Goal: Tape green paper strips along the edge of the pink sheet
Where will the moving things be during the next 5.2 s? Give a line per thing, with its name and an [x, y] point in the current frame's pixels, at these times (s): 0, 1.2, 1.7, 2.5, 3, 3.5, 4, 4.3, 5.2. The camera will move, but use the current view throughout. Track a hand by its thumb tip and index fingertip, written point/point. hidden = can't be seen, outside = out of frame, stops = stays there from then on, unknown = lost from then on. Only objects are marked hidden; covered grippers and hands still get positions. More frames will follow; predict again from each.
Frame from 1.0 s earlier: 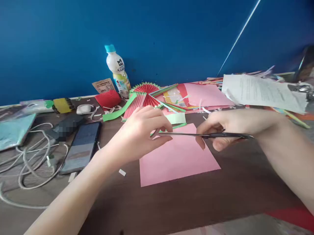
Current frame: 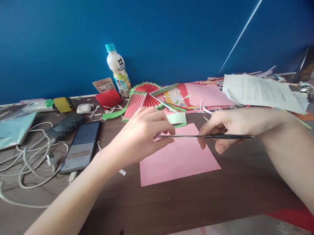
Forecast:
black-handled scissors: [209, 136] [216, 135] [217, 135] [221, 132] [222, 132] [220, 133] [219, 132] [220, 132] [212, 130]
roll of double-sided tape: [156, 137] [157, 136] [159, 138] [152, 133] [152, 133] [152, 133] [151, 133] [151, 132] [153, 138]
left hand: [171, 136]/[172, 138] [170, 133]/[169, 134] [173, 133]/[172, 135] [167, 134]/[164, 133] [165, 134]/[163, 135] [167, 134]/[163, 137] [166, 134]/[163, 136] [166, 134]/[163, 136] [162, 128]/[161, 137]
right hand: [212, 152]/[203, 149] [222, 152]/[211, 151] [222, 154]/[210, 150] [227, 148]/[215, 146] [235, 153]/[218, 149] [230, 154]/[217, 148] [228, 152]/[216, 147] [229, 152]/[215, 147] [215, 143]/[204, 137]

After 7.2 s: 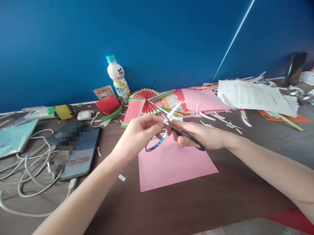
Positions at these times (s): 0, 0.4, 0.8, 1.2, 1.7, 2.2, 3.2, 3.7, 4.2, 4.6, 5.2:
black-handled scissors: [177, 130] [176, 130] [176, 130] [175, 129] [175, 133] [181, 123] [174, 149] [174, 151] [189, 123] [190, 121] [192, 119]
roll of double-sided tape: [156, 139] [156, 140] [156, 141] [153, 141] [142, 143] hidden hidden [115, 137] stops
thin white tape piece: hidden hidden hidden hidden hidden [170, 115] [159, 139] [159, 141] [152, 123] [160, 131] [167, 141]
left hand: [164, 124]/[164, 129] [165, 124]/[165, 131] [163, 123]/[164, 131] [163, 124]/[161, 131] [159, 127]/[157, 135] [120, 123]/[127, 120] [156, 136]/[158, 146] [162, 138]/[158, 144] [151, 119]/[151, 126] [159, 130]/[160, 134] [164, 138]/[166, 143]
right hand: [174, 140]/[174, 138] [175, 141]/[174, 139] [173, 142]/[178, 140] [171, 141]/[178, 140] [168, 145]/[176, 141] [173, 137]/[180, 132] [180, 164]/[185, 155] [180, 167]/[193, 155] [192, 131]/[193, 125] [199, 123]/[195, 123] [166, 134]/[166, 136]

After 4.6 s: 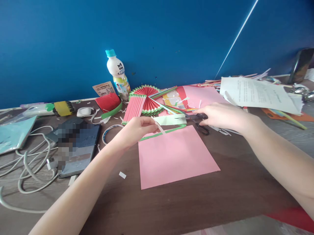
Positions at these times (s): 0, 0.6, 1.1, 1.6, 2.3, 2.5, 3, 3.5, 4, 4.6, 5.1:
thin white tape piece: [161, 129] [168, 139] [171, 132] [170, 126] [168, 120] [161, 133] [164, 131] [166, 131] [165, 133] [166, 140] [166, 141]
thin white tape piece: hidden hidden [148, 116] [146, 113] [145, 121] [145, 123] [153, 120] [156, 118] [158, 121] [159, 132] [160, 132]
left hand: [160, 127]/[161, 132] [165, 136]/[167, 141] [151, 118]/[150, 123] [150, 127]/[147, 115] [149, 143]/[150, 127] [148, 137]/[147, 126] [159, 136]/[156, 123] [159, 135]/[157, 121] [159, 136]/[158, 123] [158, 142]/[158, 135] [158, 142]/[159, 134]
right hand: [200, 121]/[197, 120] [167, 131]/[168, 133] [175, 133]/[178, 136] [166, 137]/[154, 128] [167, 121]/[168, 122] [165, 124]/[165, 127] [171, 127]/[168, 130] [169, 124]/[174, 130] [168, 130]/[174, 132] [171, 138]/[175, 139] [171, 139]/[175, 141]

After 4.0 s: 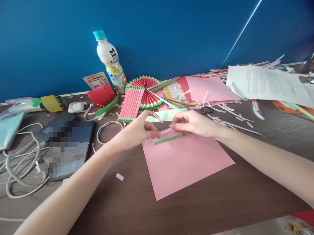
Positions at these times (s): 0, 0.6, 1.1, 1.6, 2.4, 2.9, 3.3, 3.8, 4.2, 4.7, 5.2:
thin white tape piece: [166, 131] [167, 139] [166, 140] [167, 140] [167, 140] [168, 139] [168, 139] [168, 140] [168, 140] [165, 141] [165, 141]
thin white tape piece: [158, 117] [159, 130] [160, 130] [161, 129] [161, 129] [161, 129] [161, 129] [160, 128] [160, 128] [159, 128] [158, 126]
left hand: [158, 134]/[158, 120] [157, 140]/[158, 133] [158, 141]/[159, 132] [160, 140]/[160, 132] [159, 140]/[160, 131] [158, 140]/[160, 131] [158, 141]/[160, 131] [159, 141]/[158, 131] [161, 141]/[158, 131] [158, 139]/[157, 131] [158, 142]/[157, 128]
right hand: [169, 128]/[175, 130] [172, 136]/[177, 137] [172, 137]/[177, 139] [174, 138]/[178, 139] [173, 137]/[179, 139] [177, 138]/[187, 138] [175, 136]/[189, 134] [173, 138]/[187, 136] stops

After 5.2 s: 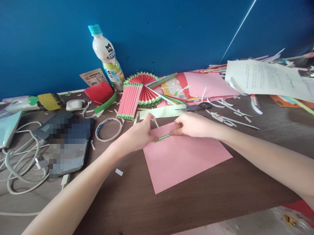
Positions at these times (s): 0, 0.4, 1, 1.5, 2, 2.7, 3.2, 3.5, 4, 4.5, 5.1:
pink paper sheet: [182, 155] [178, 156] [170, 163] stops
thin white tape piece: [163, 137] [159, 138] [145, 147] stops
thin white tape piece: [156, 122] [152, 122] [163, 118] [167, 121] [168, 134] [169, 137] [169, 137] [169, 137] [169, 137] [173, 135] [161, 135]
left hand: [156, 138]/[155, 125] [151, 140]/[151, 123] [154, 130]/[162, 121] [153, 127]/[162, 121] [157, 131]/[162, 134] [163, 134]/[163, 137] [165, 135]/[163, 137] [166, 135]/[164, 137] [165, 135]/[164, 136] [165, 134]/[164, 136] [154, 135]/[159, 138]
right hand: [171, 135]/[185, 131] [178, 131]/[192, 128] [171, 123]/[169, 127] [175, 124]/[178, 128] [173, 133]/[180, 134] [171, 135]/[179, 136] [170, 135]/[181, 134] [170, 135]/[182, 133] [173, 136]/[185, 132] [181, 132]/[194, 130] [185, 102]/[185, 103]

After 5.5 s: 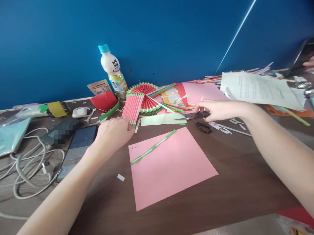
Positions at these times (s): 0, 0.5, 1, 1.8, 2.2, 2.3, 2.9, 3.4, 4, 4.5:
black-handled scissors: [194, 117] [194, 119] [201, 101] [170, 113] [170, 116] [171, 114] [174, 112] [192, 129] [182, 134] [183, 130]
roll of double-sided tape: [114, 137] [117, 138] [124, 136] [147, 140] [151, 141] [151, 141] [143, 133] [132, 130] [134, 130] [132, 129]
wide pale green paper strip: [163, 119] [163, 119] [164, 123] [160, 123] [157, 123] stops
left hand: [131, 129]/[129, 132] [124, 138]/[125, 129] [134, 132]/[139, 129] [156, 136]/[160, 130] [158, 141]/[160, 135] [158, 140]/[156, 138] [147, 130]/[147, 131] [134, 126]/[137, 126] [139, 126]/[139, 126] [134, 124]/[136, 124]
right hand: [206, 121]/[198, 115] [211, 121]/[199, 117] [208, 105]/[203, 99] [170, 129]/[167, 118] [167, 136]/[166, 120] [168, 135]/[167, 119] [169, 130]/[169, 118] [198, 138]/[188, 140] [191, 145]/[182, 143] [189, 139]/[184, 137]

